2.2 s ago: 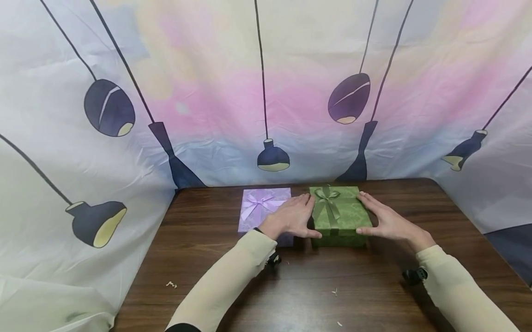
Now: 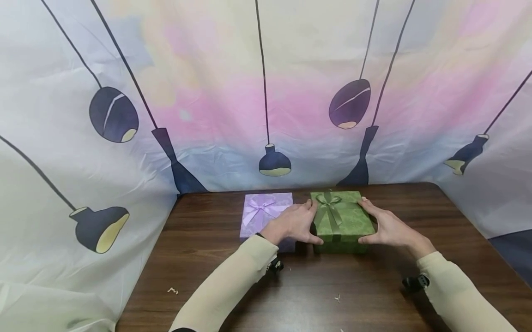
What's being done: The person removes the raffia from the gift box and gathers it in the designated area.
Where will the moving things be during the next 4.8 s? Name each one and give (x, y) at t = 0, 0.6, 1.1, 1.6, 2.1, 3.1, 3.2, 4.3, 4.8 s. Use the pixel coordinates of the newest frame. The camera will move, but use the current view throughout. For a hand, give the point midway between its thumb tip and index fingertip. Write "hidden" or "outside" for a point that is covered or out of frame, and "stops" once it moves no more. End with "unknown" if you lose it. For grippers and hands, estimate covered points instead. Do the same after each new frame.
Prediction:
green gift box lid with bow: (342, 214) (342, 214) (341, 213) (342, 212) (342, 210) (346, 208) (347, 208) (351, 220) (354, 227)
left hand: (314, 222) (314, 221) (314, 220) (315, 218) (315, 217) (317, 214) (317, 214) (321, 227) (323, 234)
right hand: (352, 220) (352, 219) (351, 219) (352, 217) (352, 216) (357, 215) (357, 215) (372, 227) (379, 234)

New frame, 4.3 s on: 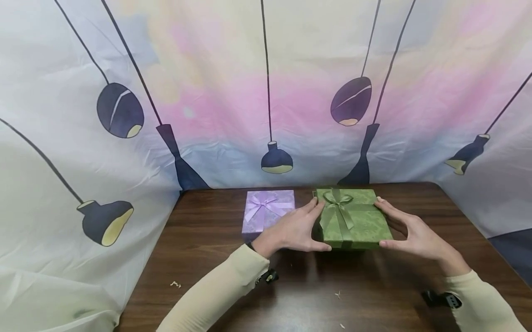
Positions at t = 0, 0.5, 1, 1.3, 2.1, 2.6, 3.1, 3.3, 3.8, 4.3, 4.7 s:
green gift box lid with bow: (352, 217) (355, 224) (357, 232) (359, 234) (362, 251) (360, 260) (362, 272) (362, 273) (358, 278) (354, 282) (353, 283)
left hand: (322, 223) (324, 231) (324, 239) (326, 243) (327, 261) (327, 272) (328, 284) (328, 286) (325, 292) stops
right hand: (372, 224) (379, 231) (382, 238) (385, 242) (388, 251) (386, 261) (388, 268) (387, 270) (380, 272) (375, 274) (371, 275)

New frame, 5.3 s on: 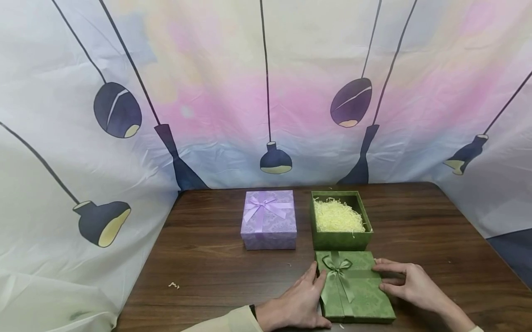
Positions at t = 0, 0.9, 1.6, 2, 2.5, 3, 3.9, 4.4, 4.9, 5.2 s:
left hand: (323, 297) (323, 298) (324, 294) (325, 287) (322, 275) (321, 255) (314, 224) (314, 218) stops
right hand: (371, 279) (371, 281) (372, 268) (372, 257) (374, 241) (371, 232) (362, 217) (355, 213) (342, 209) (331, 209)

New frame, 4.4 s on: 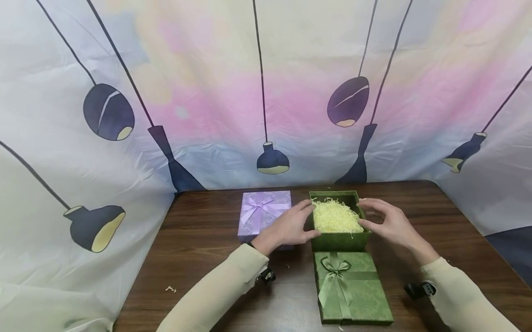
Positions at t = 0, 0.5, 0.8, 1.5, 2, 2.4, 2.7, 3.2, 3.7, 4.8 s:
pale yellow raffia bunch: (336, 218) (336, 218) (336, 218) (336, 218) (336, 218) (321, 218) (321, 218) (324, 218) (322, 221) (321, 216)
right hand: (353, 214) (339, 209) (328, 210) (318, 214) (313, 216) (310, 219) (309, 222) (313, 221) (314, 223) (311, 218)

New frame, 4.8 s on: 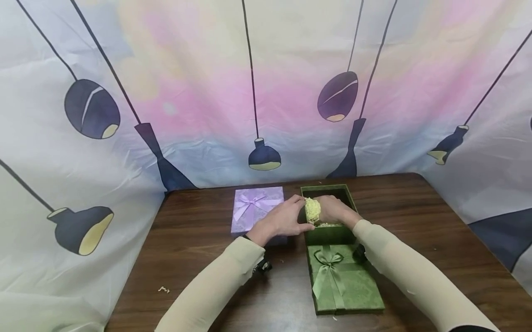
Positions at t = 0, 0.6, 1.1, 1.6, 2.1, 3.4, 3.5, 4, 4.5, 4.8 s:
pale yellow raffia bunch: (314, 211) (315, 209) (316, 208) (318, 205) (320, 203) (321, 202) (322, 202) (325, 201) (328, 199) (330, 198)
right hand: (304, 213) (304, 212) (304, 208) (305, 204) (309, 198) (310, 199) (310, 199) (314, 196) (315, 192) (316, 190)

